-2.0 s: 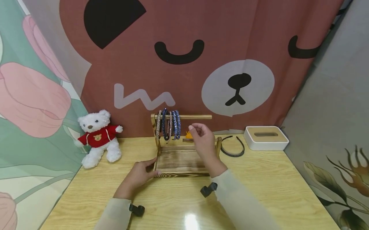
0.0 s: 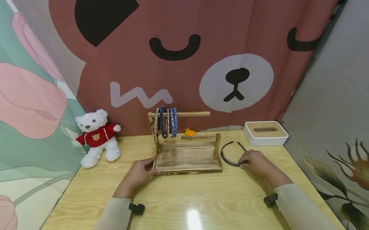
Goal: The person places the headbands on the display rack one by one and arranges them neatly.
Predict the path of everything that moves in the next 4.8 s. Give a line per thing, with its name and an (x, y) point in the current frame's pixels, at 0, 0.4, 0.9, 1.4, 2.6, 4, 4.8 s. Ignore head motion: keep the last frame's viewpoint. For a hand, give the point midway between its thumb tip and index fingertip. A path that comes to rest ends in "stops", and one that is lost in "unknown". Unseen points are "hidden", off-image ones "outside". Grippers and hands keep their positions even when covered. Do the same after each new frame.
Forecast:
black toothed headband: (233, 160) (235, 167) (242, 155) (242, 130) (224, 112) (179, 122) (179, 122)
right hand: (241, 165) (244, 172) (248, 158) (248, 131) (230, 109) (180, 117) (182, 119)

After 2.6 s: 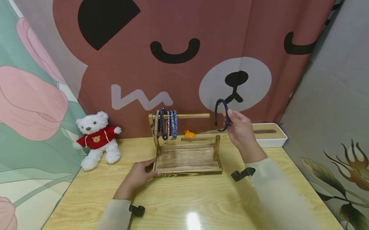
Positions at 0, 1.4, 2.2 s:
black toothed headband: (223, 113) (180, 123) (179, 124)
right hand: (229, 111) (180, 119) (182, 120)

